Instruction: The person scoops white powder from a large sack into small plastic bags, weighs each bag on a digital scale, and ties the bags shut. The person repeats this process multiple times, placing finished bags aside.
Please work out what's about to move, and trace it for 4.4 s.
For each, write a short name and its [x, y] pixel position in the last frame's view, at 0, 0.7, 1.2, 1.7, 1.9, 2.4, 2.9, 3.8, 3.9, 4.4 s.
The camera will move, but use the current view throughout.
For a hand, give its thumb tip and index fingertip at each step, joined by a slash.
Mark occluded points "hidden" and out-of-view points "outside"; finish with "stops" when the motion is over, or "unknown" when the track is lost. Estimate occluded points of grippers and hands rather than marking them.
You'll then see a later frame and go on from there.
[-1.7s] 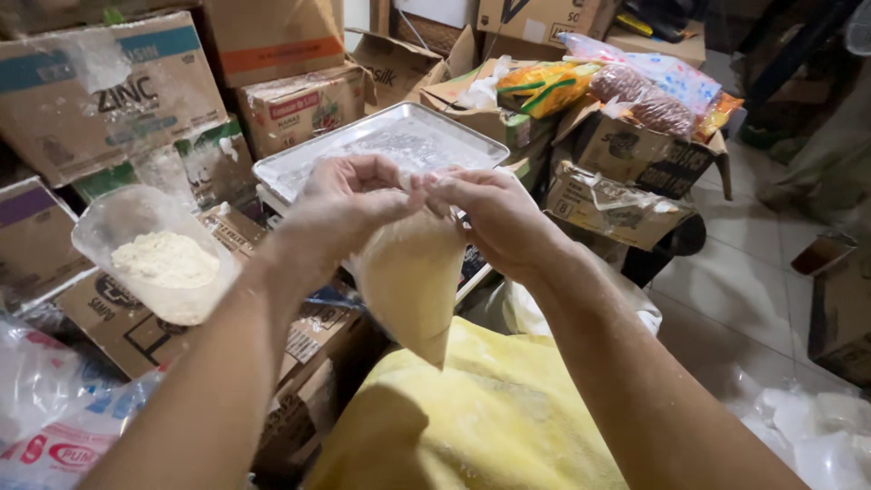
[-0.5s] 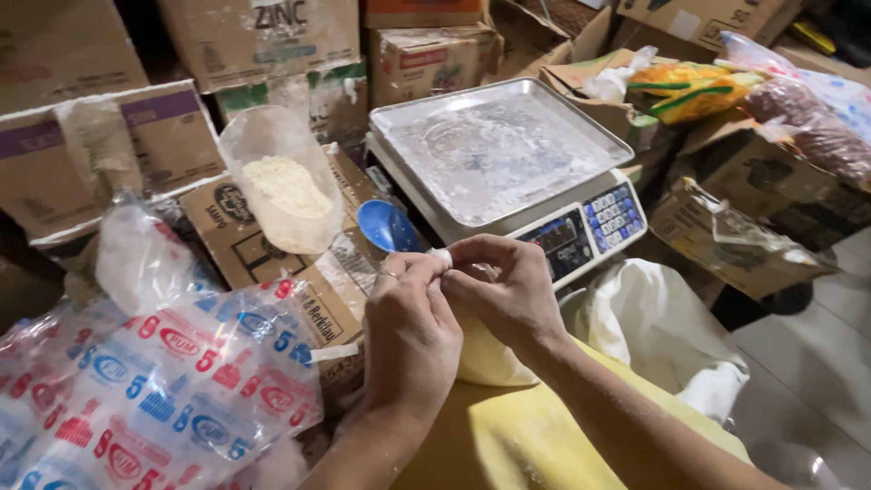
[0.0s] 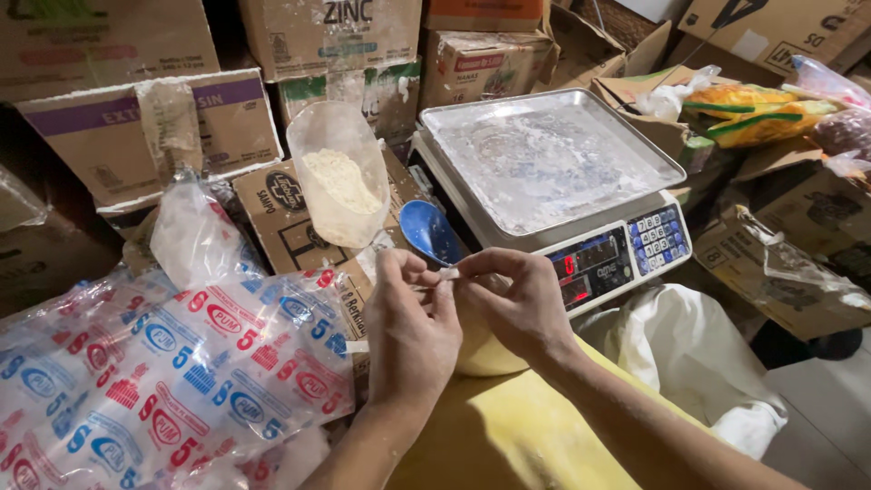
left hand: [446, 279]/[424, 268] [435, 273]/[408, 259] [434, 282]/[437, 280] [457, 281]/[447, 289] [454, 274]/[446, 281] [454, 271]/[448, 274] [447, 276]/[441, 254] [463, 276]/[456, 266] [471, 274]/[459, 268] [463, 280]/[463, 272]
right hand: [461, 284]/[458, 274] [462, 279]/[481, 256] [473, 288]/[477, 241] [472, 294]/[464, 241] [470, 290]/[449, 271] [452, 289]/[469, 276] [452, 281]/[456, 285] [458, 264]/[463, 279] [460, 259]/[463, 277] [472, 299]/[475, 275]

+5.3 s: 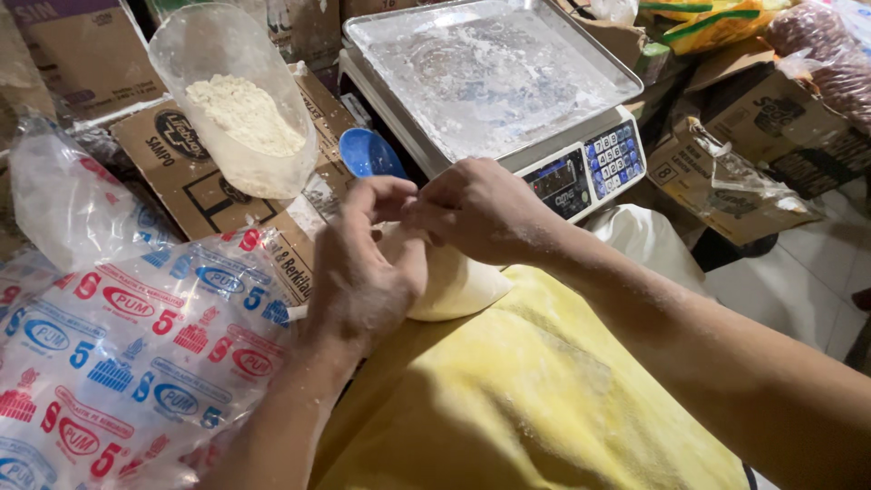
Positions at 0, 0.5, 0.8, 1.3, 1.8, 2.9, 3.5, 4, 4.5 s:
small filled bag of powder: [449, 279] [460, 274] [462, 276] [460, 273] [473, 293] [406, 280] [631, 387] [818, 476] outside
left hand: [424, 230]/[413, 193] [447, 191]/[452, 185] [445, 200]/[442, 214] [432, 211]/[428, 218] [470, 203]/[466, 212] [565, 204]/[559, 241] outside/[846, 331] outside outside
right hand: [414, 213]/[412, 221] [447, 178]/[451, 199] [449, 175]/[454, 211] [448, 201]/[455, 220] [428, 226]/[435, 181] [486, 238]/[496, 215] [689, 342]/[694, 268] outside/[764, 478] outside

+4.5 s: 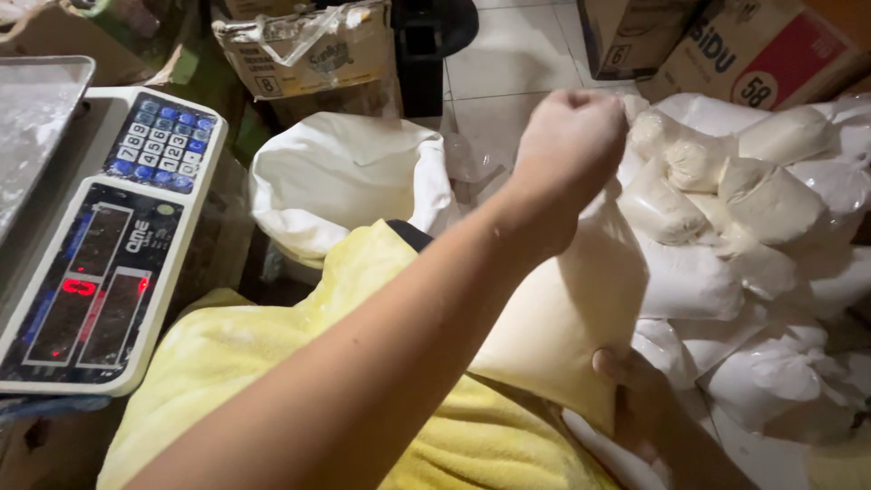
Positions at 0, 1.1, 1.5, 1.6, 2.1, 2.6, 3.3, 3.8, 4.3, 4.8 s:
small filled bag of powder: [565, 313] [743, 214] [755, 145] [755, 145] [755, 145] [755, 145] [755, 145] [755, 145] [755, 145] hidden
yellow towel: [340, 381] [340, 381] [340, 381] [340, 381] [340, 381] [356, 387] [417, 346] [370, 387] [393, 367] [363, 363]
left hand: [613, 108]/[611, 111] [671, 326]/[642, 302] [656, 322]/[636, 300] [652, 323]/[632, 300] [559, 312]/[546, 313] [358, 252]/[337, 267] [251, 301]/[234, 309] [179, 291]/[118, 277] [244, 365]/[231, 346] [181, 425]/[161, 399]
right hand: [602, 352]/[572, 336] [814, 209]/[775, 209] [847, 192]/[838, 184] [822, 214]/[819, 204] [604, 231]/[602, 222] [370, 223]/[385, 220] [549, 174]/[554, 180] [350, 340]/[340, 307] [352, 264]/[362, 223] [244, 423]/[246, 404]

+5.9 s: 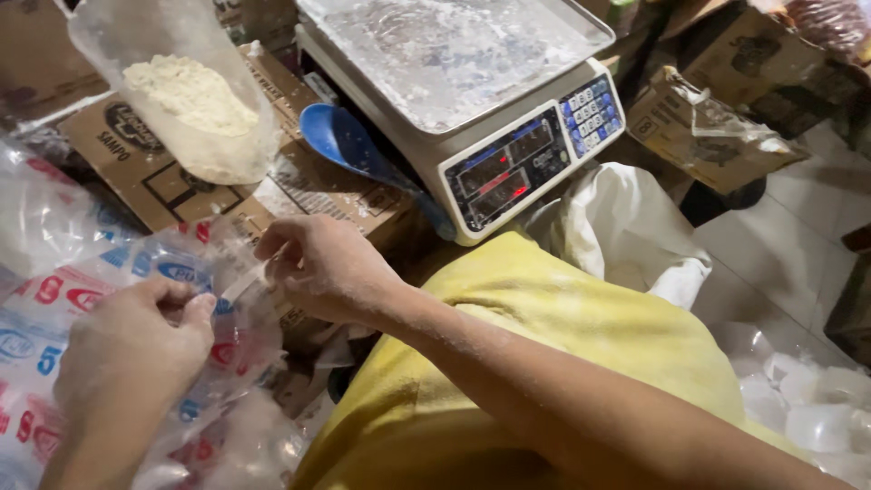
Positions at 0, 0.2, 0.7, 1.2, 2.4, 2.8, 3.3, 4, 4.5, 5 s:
clear plastic bag: [245, 265] [215, 256] [229, 279] [267, 270] [460, 238] [481, 261] [488, 251] [548, 263] [572, 259] [594, 216]
left hand: [207, 306]/[189, 308] [188, 300]/[169, 303] [177, 313]/[160, 316] [192, 310]/[175, 313] [348, 263]/[296, 224] [332, 261]/[300, 232] [357, 247]/[346, 248] [565, 242]/[545, 236] [563, 238]/[558, 239] [567, 184]/[586, 196]
right hand: [277, 272]/[264, 258] [244, 266]/[231, 265] [249, 268]/[252, 238] [293, 244]/[292, 215] [593, 216]/[588, 222] [629, 243]/[624, 252] [627, 255]/[643, 242] [551, 281]/[558, 283] [623, 238]/[593, 244] [646, 237]/[645, 230]

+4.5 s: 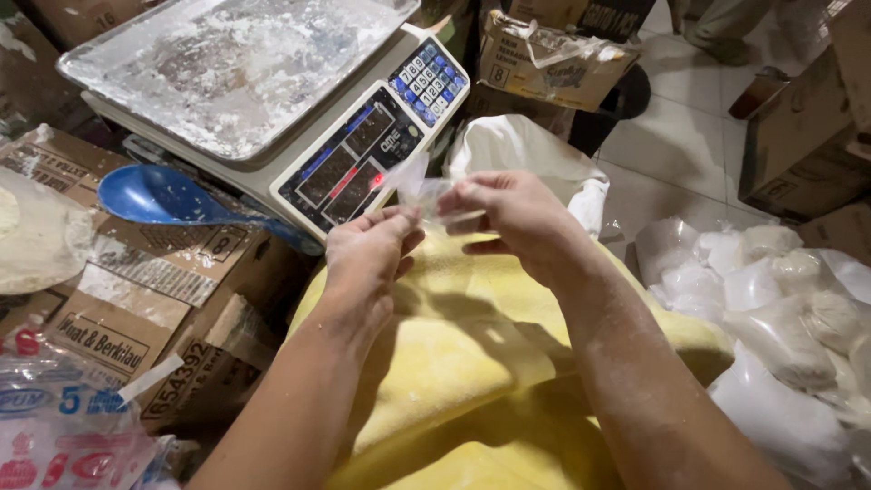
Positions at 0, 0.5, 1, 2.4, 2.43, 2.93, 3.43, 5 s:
clear plastic scoop: [37, 231] [37, 231] [37, 231] [37, 231] [37, 231] outside outside outside
clear plastic bag: [429, 225] [435, 174] [441, 200] [230, 307] [231, 308] [201, 321] [192, 318] [74, 244]
left hand: [414, 208]/[413, 210] [393, 156]/[416, 160] [373, 130]/[393, 164] [105, 377]/[146, 340] [101, 383]/[142, 351] [44, 418]/[91, 389] [13, 427]/[73, 376] outside
right hand: [462, 188]/[442, 203] [494, 177]/[489, 171] [488, 168]/[480, 166] outside/[74, 230] outside/[74, 234] [7, 225]/[68, 236] outside/[7, 216] outside

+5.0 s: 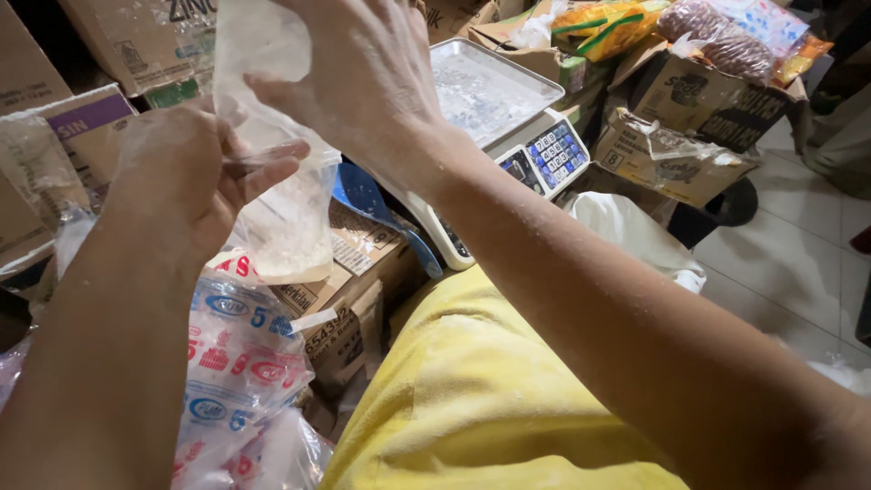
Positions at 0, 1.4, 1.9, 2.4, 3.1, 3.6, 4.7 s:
clear plastic scoop: [265, 68] [596, 144] [623, 174] [713, 216] [675, 255] [659, 248] [616, 337]
clear plastic bag: [283, 218] hidden [420, 103] [435, 115] [435, 115] hidden hidden
right hand: [263, 78]/outside [639, 150]/[623, 167] [653, 185]/[626, 196] [739, 231]/[709, 234] [695, 242]/[726, 265] [642, 243]/[693, 233] [617, 345]/[608, 320]

